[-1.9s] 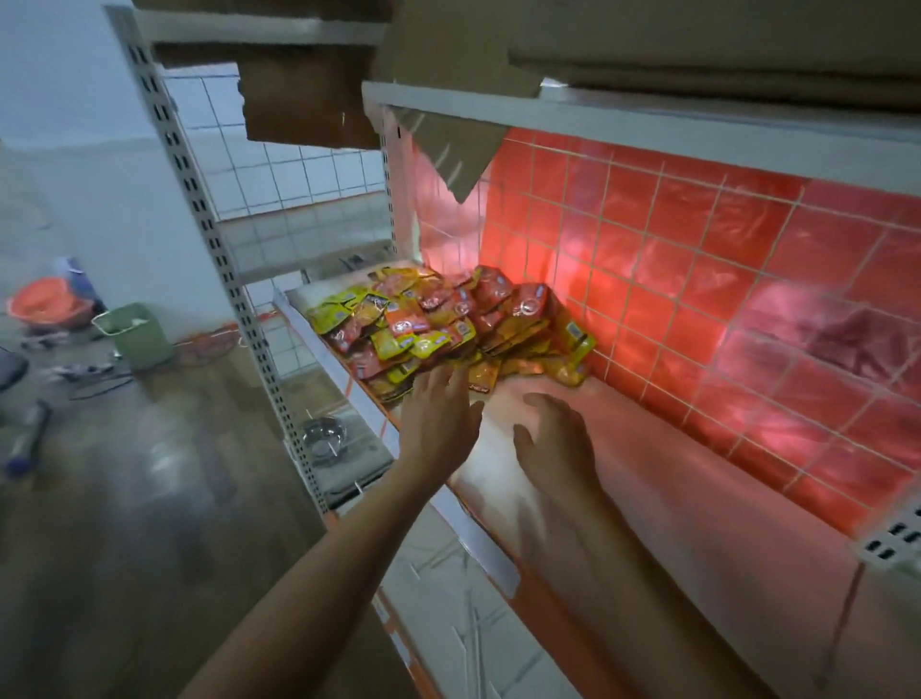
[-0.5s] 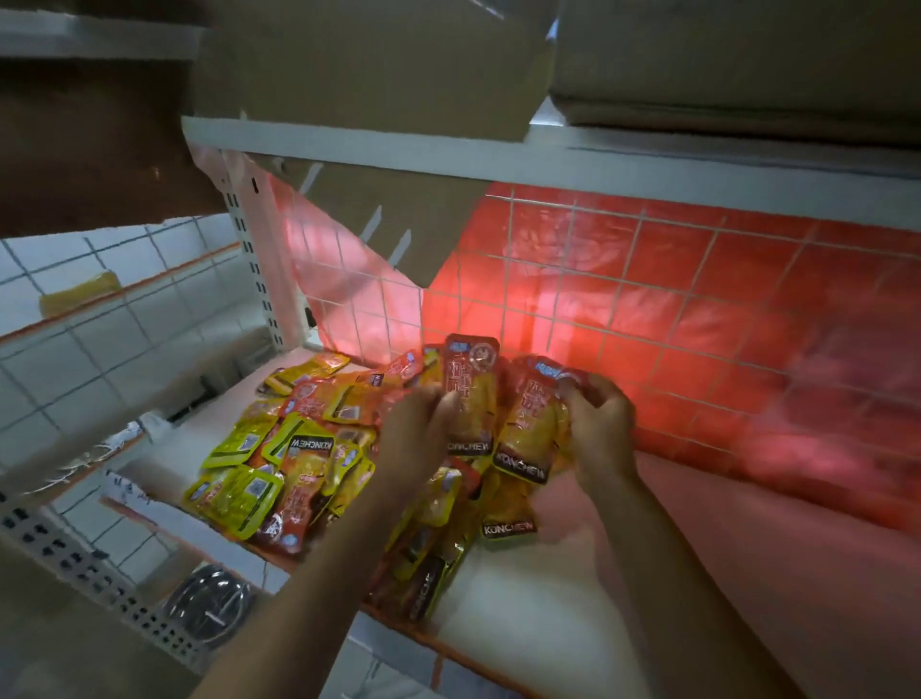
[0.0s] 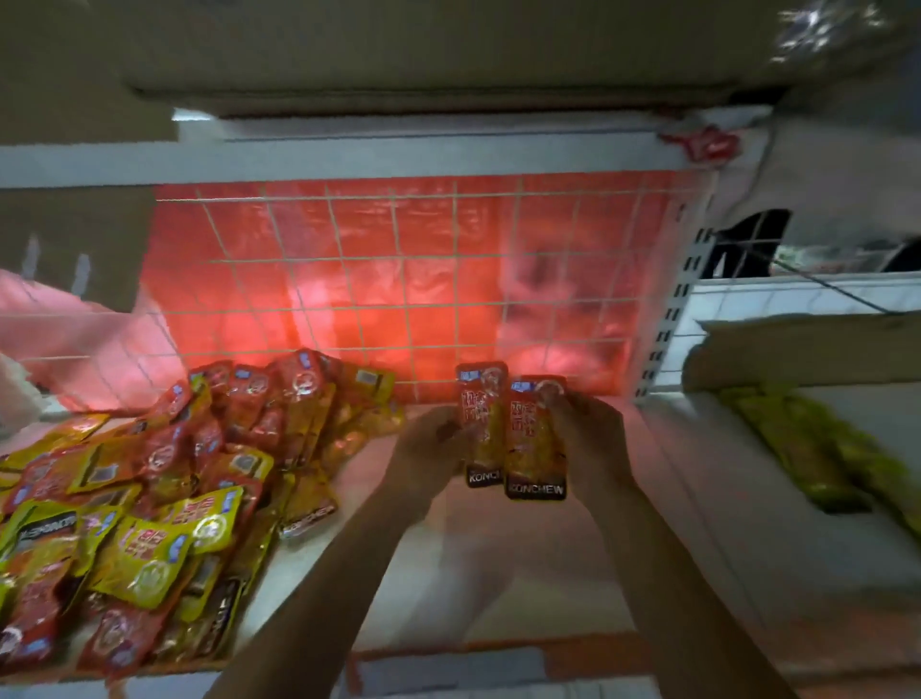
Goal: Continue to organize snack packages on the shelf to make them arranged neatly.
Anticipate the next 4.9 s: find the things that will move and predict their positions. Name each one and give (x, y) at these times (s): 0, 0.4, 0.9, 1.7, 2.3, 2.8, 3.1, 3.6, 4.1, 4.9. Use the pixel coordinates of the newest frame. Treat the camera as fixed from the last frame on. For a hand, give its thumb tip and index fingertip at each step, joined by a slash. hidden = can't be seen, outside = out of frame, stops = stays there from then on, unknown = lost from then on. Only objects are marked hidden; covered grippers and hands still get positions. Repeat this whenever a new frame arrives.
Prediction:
red snack packet: (484, 424) (809, 500) outside outside outside outside outside hidden hidden hidden
red snack packet: (535, 437) (897, 540) outside outside outside outside outside outside outside outside
left hand: (477, 428)/(485, 423) (804, 501)/(815, 502) outside outside outside outside outside outside outside outside
right hand: (536, 387)/(532, 402) (878, 456)/(844, 463) outside outside outside outside outside outside outside outside

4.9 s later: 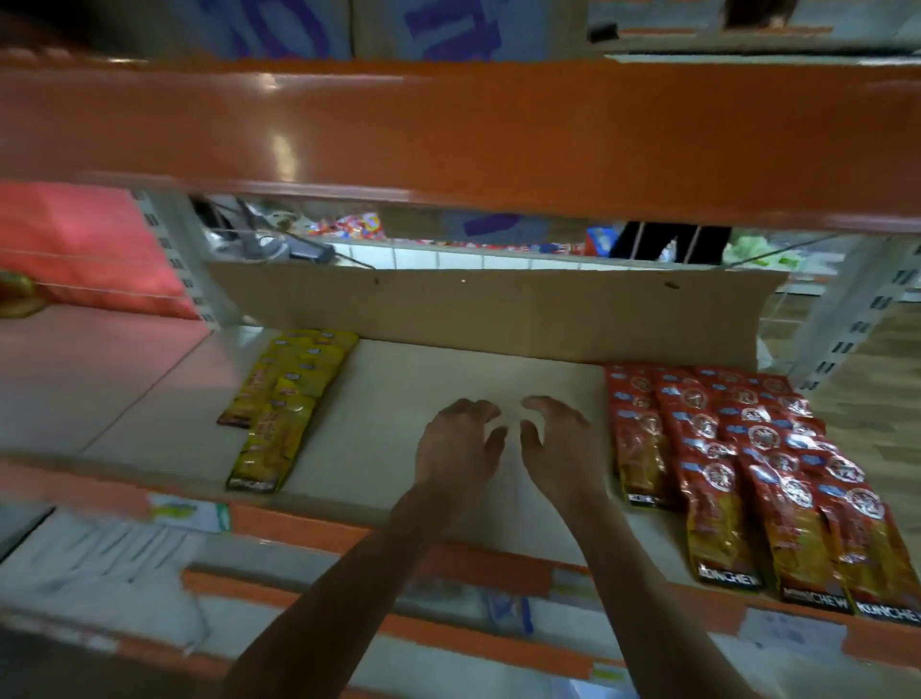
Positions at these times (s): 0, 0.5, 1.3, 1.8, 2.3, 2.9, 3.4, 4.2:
yellow snack packet: hidden hidden outside outside outside outside (11, 367) (193, 415)
red snack packet: hidden hidden hidden hidden outside outside (87, 394) (250, 434)
left hand: (503, 419)/(496, 402) (109, 472)/(112, 445) outside outside outside outside (32, 344)/(45, 344) (202, 395)/(201, 391)
right hand: (527, 416)/(522, 392) (138, 462)/(144, 438) outside outside outside outside (105, 343)/(113, 343) (271, 392)/(277, 383)

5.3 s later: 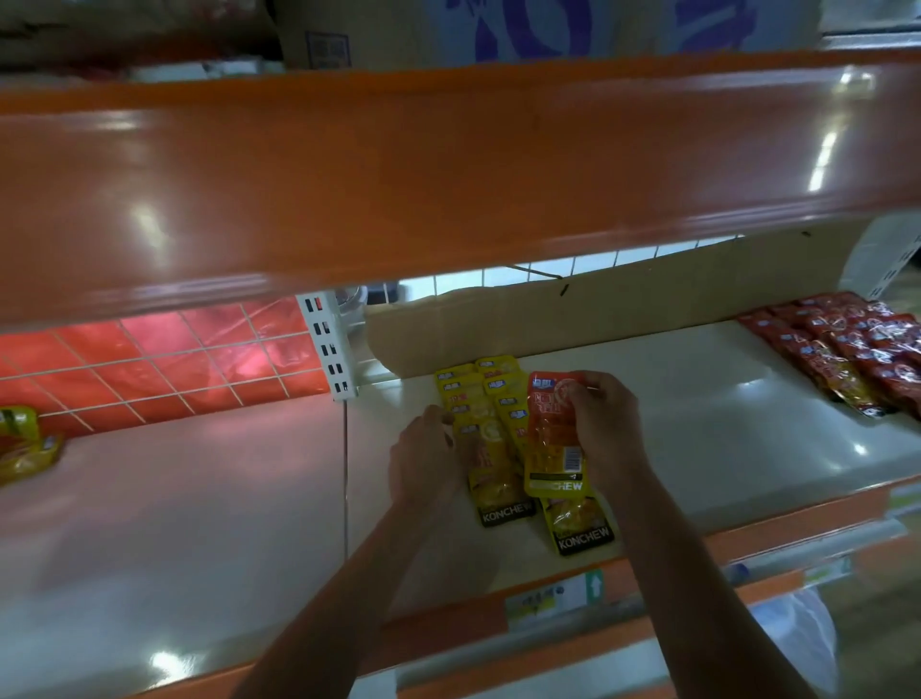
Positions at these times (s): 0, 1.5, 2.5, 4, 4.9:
yellow snack packet: (492, 470) (456, 481) stops
red snack packet: (555, 435) (852, 375) (884, 393) hidden hidden
left hand: (476, 427)/(453, 417) (827, 357)/(840, 368) (855, 373)/(825, 375) (481, 398)/(468, 369) (443, 409)/(433, 390)
right hand: (568, 383)/(565, 373) (894, 324)/(873, 342) (883, 335)/(867, 337) (491, 399)/(494, 376) (453, 406)/(458, 383)

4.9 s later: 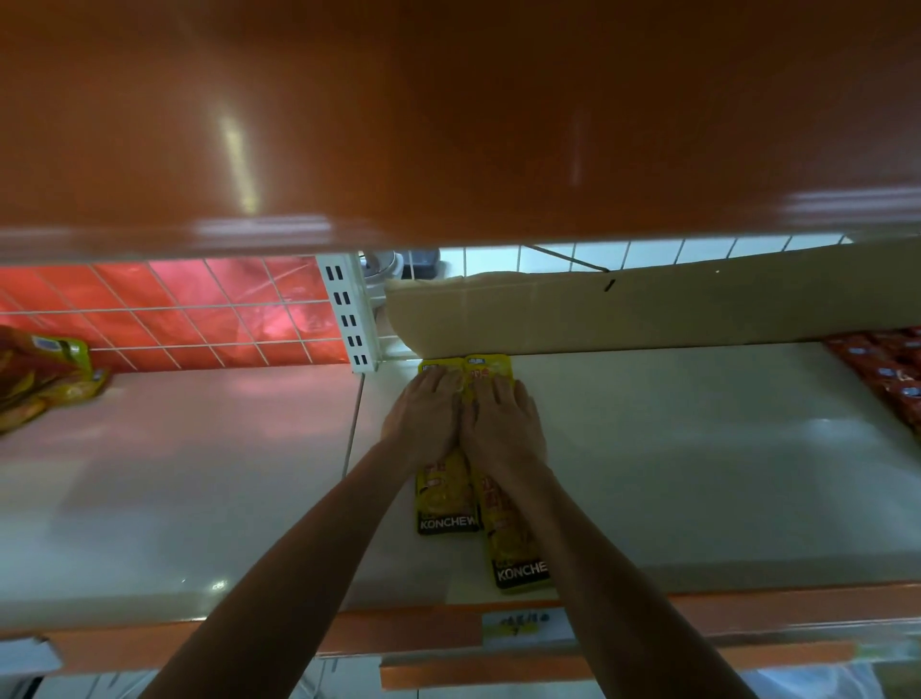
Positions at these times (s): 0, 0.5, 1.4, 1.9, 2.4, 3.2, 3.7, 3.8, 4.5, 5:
red snack packet: hidden hidden hidden hidden hidden outside (250, 421) (338, 444) (766, 460) outside
red snack packet: hidden hidden hidden outside outside outside (300, 422) (411, 457) outside outside
left hand: (458, 399)/(453, 376) (454, 398)/(452, 367) (330, 443)/(315, 400) outside outside outside (252, 436)/(239, 412) (337, 445)/(331, 424) (782, 426)/(782, 435) outside
right hand: (469, 397)/(480, 373) (462, 395)/(475, 374) (341, 459)/(348, 437) (2, 499)/(30, 448) outside (21, 420)/(28, 380) (320, 464)/(338, 401) (416, 477)/(429, 426) (912, 528)/(908, 487) outside

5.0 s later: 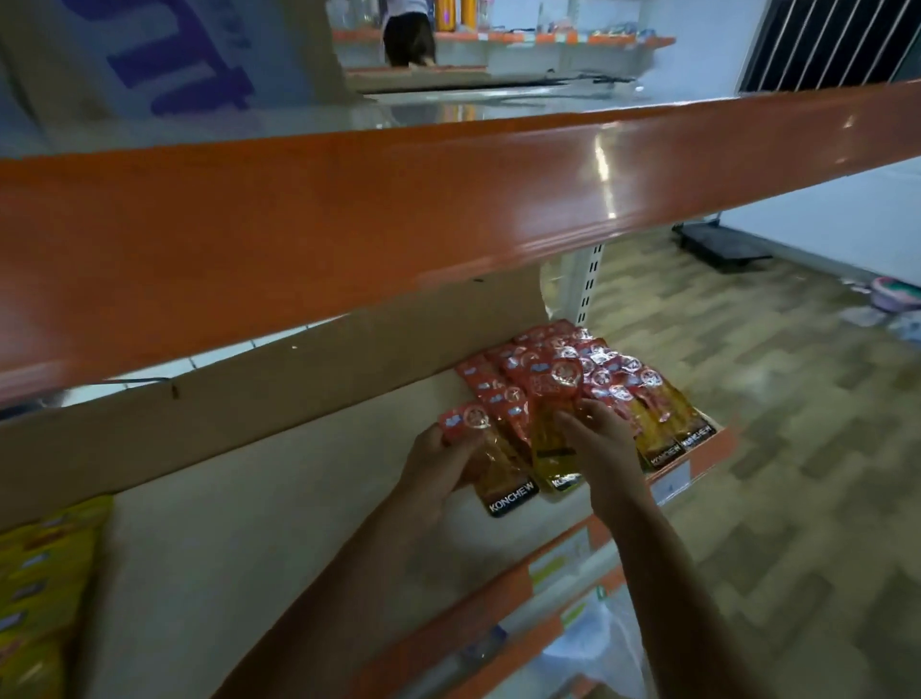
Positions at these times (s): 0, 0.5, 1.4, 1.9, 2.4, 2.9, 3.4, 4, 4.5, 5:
red snack packet: (488, 460) (554, 474) (569, 475) stops
red snack packet: (555, 419) (591, 387) (531, 401) (475, 381) (442, 402) (452, 395) stops
left hand: (482, 435)/(482, 428) (543, 447)/(530, 447) (520, 402)/(510, 410) (481, 374)/(486, 385) (434, 385)/(420, 395) (448, 382)/(432, 391) (440, 411)/(414, 398) outside unknown
right hand: (551, 411)/(547, 406) (586, 385)/(583, 377) (536, 401)/(524, 399) (482, 406)/(467, 388) (521, 385)/(502, 370) (523, 391)/(503, 377) (484, 417)/(463, 398) outside unknown

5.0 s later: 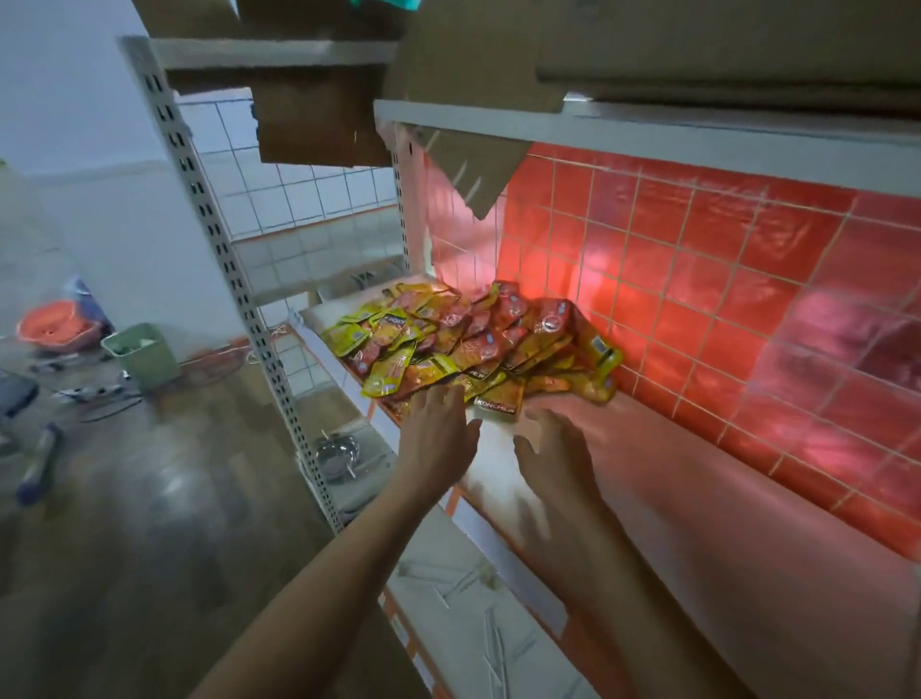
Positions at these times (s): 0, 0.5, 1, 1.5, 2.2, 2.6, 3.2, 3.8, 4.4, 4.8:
red snack packet: hidden hidden (486, 323) (619, 404) outside hidden hidden hidden hidden hidden
red snack packet: hidden (484, 353) (511, 350) (671, 458) hidden hidden hidden hidden hidden hidden
left hand: (478, 418)/(459, 386) (481, 368)/(472, 345) (496, 355)/(483, 315) (615, 434)/(629, 400) outside unknown
right hand: (518, 441)/(528, 416) (486, 363)/(503, 351) (502, 372)/(510, 355) (652, 466)/(664, 449) unknown

